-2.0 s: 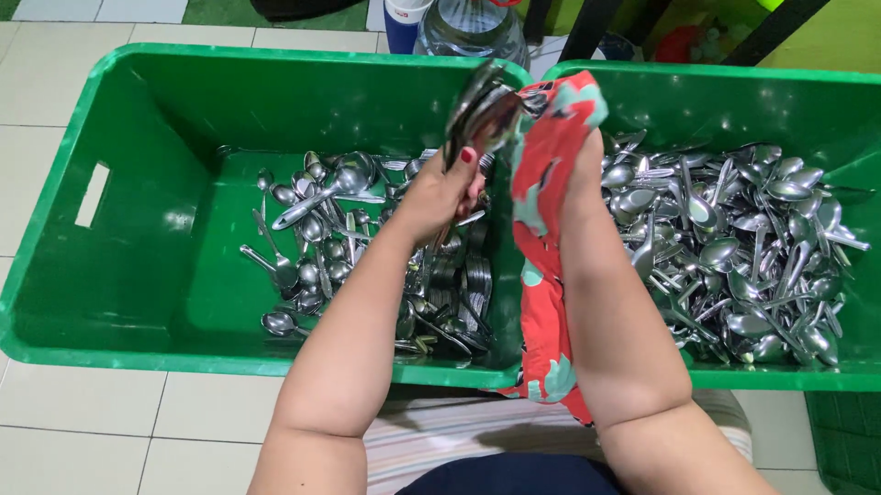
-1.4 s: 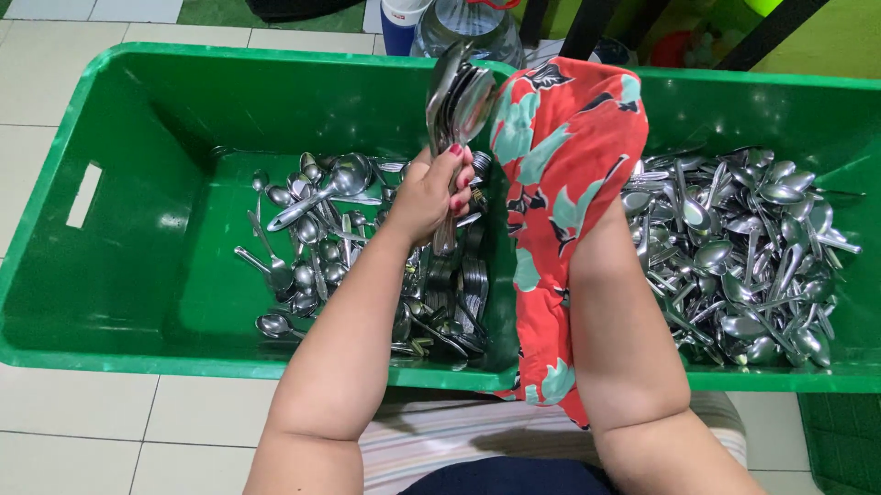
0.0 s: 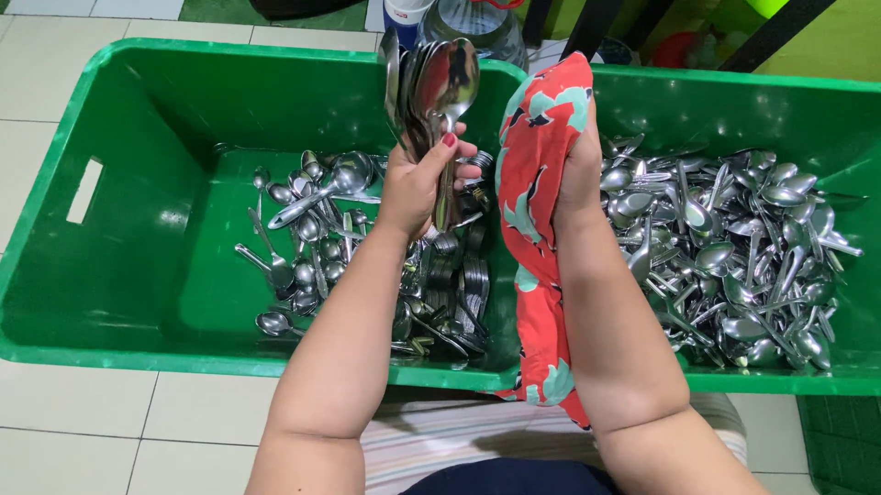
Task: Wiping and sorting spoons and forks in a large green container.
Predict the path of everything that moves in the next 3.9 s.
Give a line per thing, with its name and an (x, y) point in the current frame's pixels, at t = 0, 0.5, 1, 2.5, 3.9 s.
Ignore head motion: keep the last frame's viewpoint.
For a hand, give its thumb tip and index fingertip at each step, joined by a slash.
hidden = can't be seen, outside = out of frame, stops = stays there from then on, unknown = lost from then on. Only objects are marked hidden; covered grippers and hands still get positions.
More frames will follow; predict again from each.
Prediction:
red floral cloth: (540, 206) (538, 207) (539, 210) (527, 228) (523, 238)
bunch of metal spoons: (431, 117) (414, 112) (421, 113) (436, 133) (446, 154)
left hand: (452, 136)/(463, 127) (432, 125)/(450, 117) (436, 150)/(456, 147) (492, 163)/(469, 168) (469, 190)/(470, 194)
right hand: (550, 112)/(551, 83) (555, 103)/(552, 90) (551, 105)/(547, 89) (518, 140)/(544, 72) (495, 128)/(508, 111)

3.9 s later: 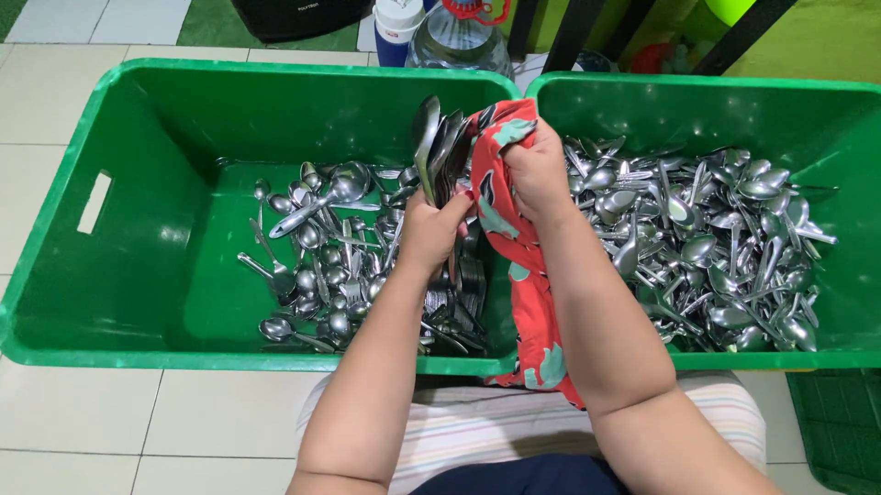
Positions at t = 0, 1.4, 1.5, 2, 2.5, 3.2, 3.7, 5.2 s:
red floral cloth: (516, 241) (505, 248) (504, 250) (523, 224) (508, 237) (508, 232) (505, 225) (514, 234)
bunch of metal spoons: (442, 165) (413, 168) (410, 168) (413, 166) (415, 166) (415, 157) (407, 158) (431, 157)
metal spoon: (479, 158) (470, 127) (470, 126) (536, 107) (528, 94) (564, 52) hidden hidden
metal spoon: hidden hidden hidden hidden hidden hidden (451, 154) (485, 171)
left hand: (465, 198)/(466, 201) (452, 184)/(451, 181) (452, 176)/(448, 179) (457, 179)/(443, 190) (466, 185)/(449, 198) (434, 174)/(450, 175) (457, 177)/(448, 192) (469, 198)/(459, 195)
right hand: (487, 140)/(498, 124) (460, 163)/(463, 155) (458, 163)/(463, 155) (536, 96)/(513, 101) (489, 134)/(494, 130) (503, 125)/(504, 114) (498, 135)/(525, 78) (521, 123)/(516, 118)

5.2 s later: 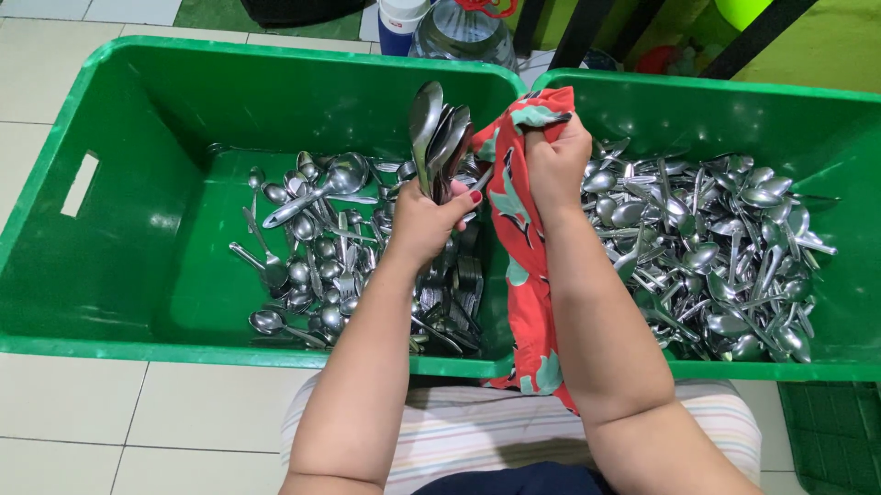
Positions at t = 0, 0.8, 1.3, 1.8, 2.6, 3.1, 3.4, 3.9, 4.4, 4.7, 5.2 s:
red floral cloth: (520, 234) (516, 233) (511, 246) (530, 225) (507, 241) (525, 215) (521, 215) (511, 235) (514, 235) (514, 228) (509, 235)
bunch of metal spoons: (438, 151) (426, 151) (418, 150) (426, 154) (414, 154) (437, 147) (436, 147) (442, 146) (460, 146) (430, 143) (434, 147)
metal spoon: (493, 168) (485, 157) (490, 115) (546, 107) (527, 58) (631, 108) hidden hidden hidden hidden hidden
metal spoon: hidden hidden hidden hidden hidden hidden hidden hidden (486, 123) (474, 143) (483, 140)
left hand: (476, 195)/(465, 192) (470, 184)/(466, 190) (464, 166)/(459, 166) (471, 172)/(455, 191) (460, 165)/(454, 172) (458, 169)/(475, 165) (454, 175)/(476, 158) (461, 186)/(466, 208) (478, 190)/(482, 203) (466, 175)/(473, 172) (473, 177)/(471, 183)
right hand: (532, 119)/(528, 114) (502, 130)/(499, 130) (478, 149)/(477, 145) (552, 100)/(536, 98) (471, 157)/(478, 132) (567, 107)/(561, 107) (535, 118)/(563, 67) (489, 150)/(501, 93) (486, 137)/(502, 112) (519, 118)/(527, 72) (478, 146)/(487, 123)

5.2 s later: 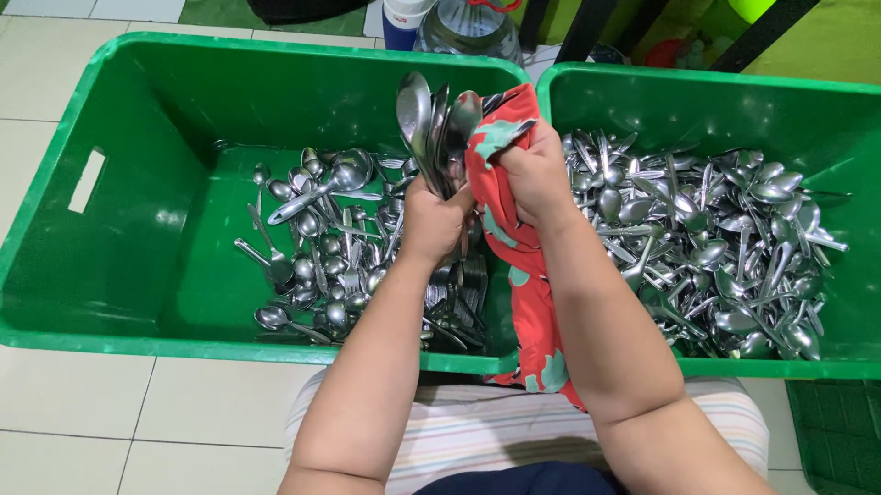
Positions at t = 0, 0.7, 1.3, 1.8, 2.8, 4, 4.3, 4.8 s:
bunch of metal spoons: (438, 144) (455, 145) (431, 150) (417, 150) (418, 144) (438, 152) (434, 154) (423, 152)
metal spoon: (487, 138) (505, 154) (497, 117) (519, 109) (550, 46) hidden hidden hidden
left hand: (477, 175)/(475, 181) (493, 184)/(489, 194) (474, 172)/(467, 182) (459, 163)/(456, 179) (438, 159)/(460, 171) (484, 183)/(484, 187) (476, 180)/(474, 180) (460, 171)/(462, 180)
right hand: (482, 144)/(491, 121) (550, 111)/(542, 110) (493, 133)/(492, 127) (516, 134)/(508, 129) (505, 128)/(502, 116) (513, 131)/(511, 122) (529, 132)/(510, 130) (474, 157)/(473, 146)

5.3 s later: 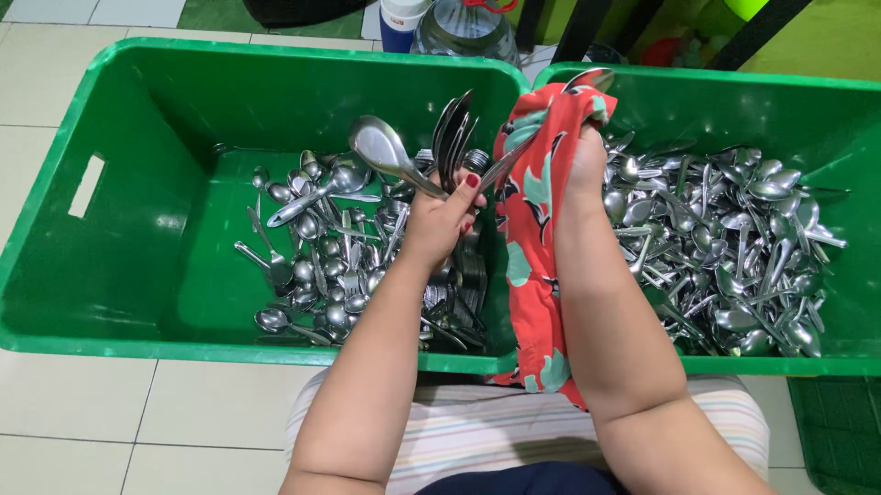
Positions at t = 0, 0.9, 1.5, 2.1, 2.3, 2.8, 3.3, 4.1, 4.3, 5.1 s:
red floral cloth: (534, 227) (509, 241) (516, 219) (510, 234) (511, 234) (511, 235) (522, 235) (510, 246) (510, 254) (512, 245)
bunch of metal spoons: (440, 154) (415, 148) (431, 144) (431, 149) (445, 152) (445, 150) (452, 150) (444, 149) (435, 146) (416, 146)
metal spoon: (540, 124) (537, 62) hidden hidden hidden hidden hidden hidden hidden hidden
wide metal soup spoon: hidden hidden hidden hidden hidden hidden (493, 160) (492, 113) (483, 117) (529, 98)
wide metal soup spoon: hidden hidden hidden hidden hidden (462, 133) (469, 132) (460, 131) (447, 131) (422, 128)
left hand: (474, 177)/(471, 184) (450, 161)/(454, 174) (418, 187)/(414, 177) (470, 180)/(446, 172) (477, 185)/(464, 178) (467, 181)/(462, 185) (475, 176)/(464, 184) (462, 175)/(455, 176) (461, 172)/(449, 161) (467, 166)/(450, 185)
right hand: (559, 96)/(536, 101) (475, 148)/(478, 131) (543, 123)/(532, 85) (492, 128)/(508, 109) (485, 130)/(501, 114) (490, 141)/(501, 123) (527, 109)/(531, 113) (508, 157)/(497, 159) (468, 150)/(464, 150) (491, 140)/(497, 143)

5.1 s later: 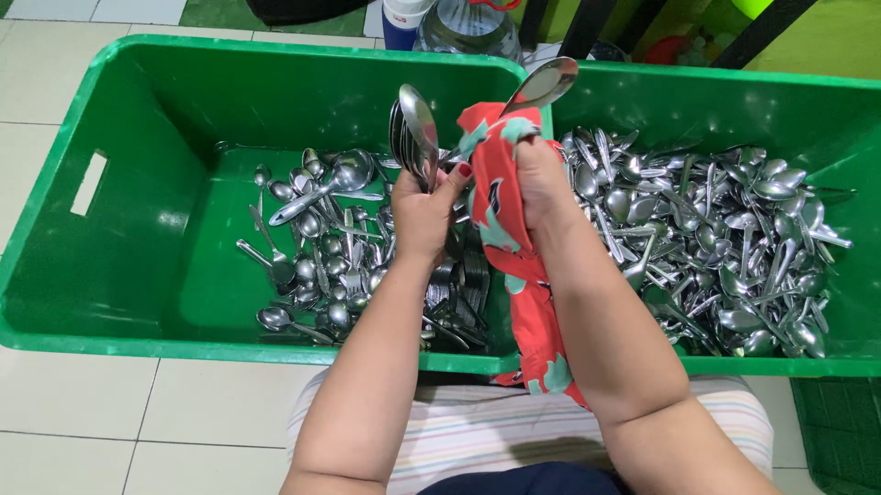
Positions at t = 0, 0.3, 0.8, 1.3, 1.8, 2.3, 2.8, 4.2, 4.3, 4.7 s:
red floral cloth: (512, 245) (510, 252) (528, 220) (509, 248) (519, 234) (514, 234) (509, 250) (512, 258) (510, 255) (526, 223)
bunch of metal spoons: (416, 144) (416, 143) (406, 144) (426, 144) (444, 146) (432, 148) (431, 149) (424, 147) (429, 147) (416, 149)
wide metal soup spoon: (530, 96) (525, 89) (620, 199) hidden hidden hidden hidden hidden hidden hidden
wide metal soup spoon: (421, 127) (423, 124) (471, 130) (498, 123) (490, 130) (483, 137) (488, 118) (477, 111) (504, 79) (650, 121)
left hand: (468, 164)/(450, 184) (459, 162)/(446, 179) (449, 165)/(440, 170) (464, 168)/(456, 174) (471, 178)/(468, 177) (455, 171)/(453, 174) (452, 163)/(450, 153) (454, 182)/(452, 174) (455, 183)/(459, 167) (425, 168)/(452, 160)
right hand: (492, 138)/(497, 141) (481, 150)/(477, 154) (571, 103)/(555, 113) (471, 161)/(483, 144) (510, 121)/(521, 121) (519, 136)/(507, 144) (487, 149)/(481, 150) (469, 149)/(469, 138) (479, 148)/(475, 144) (573, 111)/(574, 119)

